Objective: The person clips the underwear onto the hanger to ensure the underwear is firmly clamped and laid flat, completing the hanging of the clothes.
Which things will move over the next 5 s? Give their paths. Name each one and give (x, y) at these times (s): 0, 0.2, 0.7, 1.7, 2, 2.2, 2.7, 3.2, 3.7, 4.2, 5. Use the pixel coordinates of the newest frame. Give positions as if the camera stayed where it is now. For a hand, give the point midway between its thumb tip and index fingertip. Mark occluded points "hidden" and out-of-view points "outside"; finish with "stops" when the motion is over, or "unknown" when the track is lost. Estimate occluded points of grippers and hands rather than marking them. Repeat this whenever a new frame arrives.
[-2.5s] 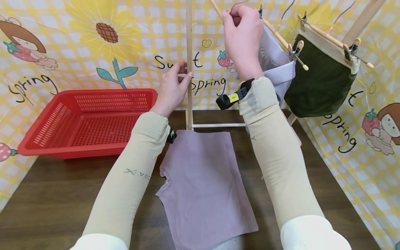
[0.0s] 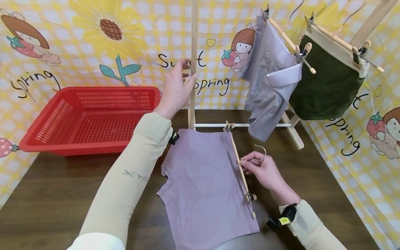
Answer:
wooden clip hanger: (239, 163) (241, 165) (241, 167) (245, 167) (247, 168) (247, 168) (247, 168) stops
left hand: (187, 67) (188, 71) (199, 125) unknown
right hand: (233, 161) (235, 162) (235, 164) (252, 163) (254, 165) (256, 167) (258, 166) (245, 146) (233, 136) stops

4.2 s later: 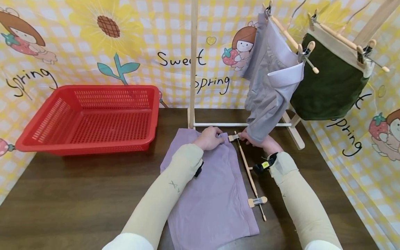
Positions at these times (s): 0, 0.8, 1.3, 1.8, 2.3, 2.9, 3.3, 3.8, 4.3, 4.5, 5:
mauve boxer underwear: (208, 189) (207, 189) (207, 188) (207, 188) (206, 187) (204, 184) (202, 171) stops
wooden clip hanger: (248, 169) (250, 171) (247, 172) (244, 171) (244, 169) (245, 169) (240, 158) stops
left hand: (216, 136) (216, 130) (217, 130) (218, 127) (210, 130) (180, 129) (180, 119) (181, 124) (194, 134) (201, 145) (213, 173)
right hand: (232, 137) (231, 136) (231, 133) (226, 131) (227, 131) (230, 133) (229, 123) (228, 126) (236, 132) (240, 138) (245, 157)

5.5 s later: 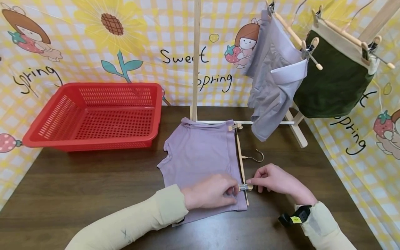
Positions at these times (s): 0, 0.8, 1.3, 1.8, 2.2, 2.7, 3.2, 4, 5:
wooden clip hanger: (241, 158) (246, 157) (249, 159) (248, 155) (246, 154) (243, 153) stops
left hand: (229, 197) (234, 208) (234, 196) (230, 194) (227, 196) (224, 187) (225, 185) (228, 184) (222, 178)
right hand: (244, 183) (251, 185) (252, 187) (253, 184) (253, 184) (248, 184) (247, 184) (247, 182) (246, 178)

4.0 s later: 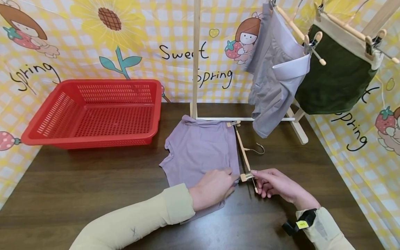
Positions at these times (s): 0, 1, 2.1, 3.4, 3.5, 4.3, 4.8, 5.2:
wooden clip hanger: (243, 150) (241, 149) (239, 147) (236, 150) (235, 150) (231, 154) stops
left hand: (228, 181) (223, 175) (229, 174) (227, 174) (228, 175) (223, 187) (210, 127) (196, 98)
right hand: (248, 179) (246, 175) (240, 173) (227, 149) (226, 147) (221, 152) stops

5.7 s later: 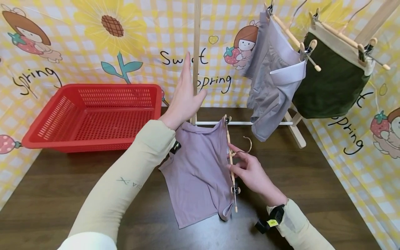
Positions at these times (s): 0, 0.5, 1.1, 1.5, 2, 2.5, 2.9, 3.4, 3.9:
mauve boxer underwear: (198, 174) (197, 173) (201, 165) (212, 144) (233, 129) (231, 106) (234, 85) (229, 83) hidden
wooden clip hanger: (231, 156) (228, 154) (229, 138) (235, 116) (240, 87) (249, 32) (243, 10) (235, 24) hidden
right hand: (220, 155) (221, 152) (221, 137) (226, 114) (232, 83) (240, 34) (233, 9) (221, 27) unknown

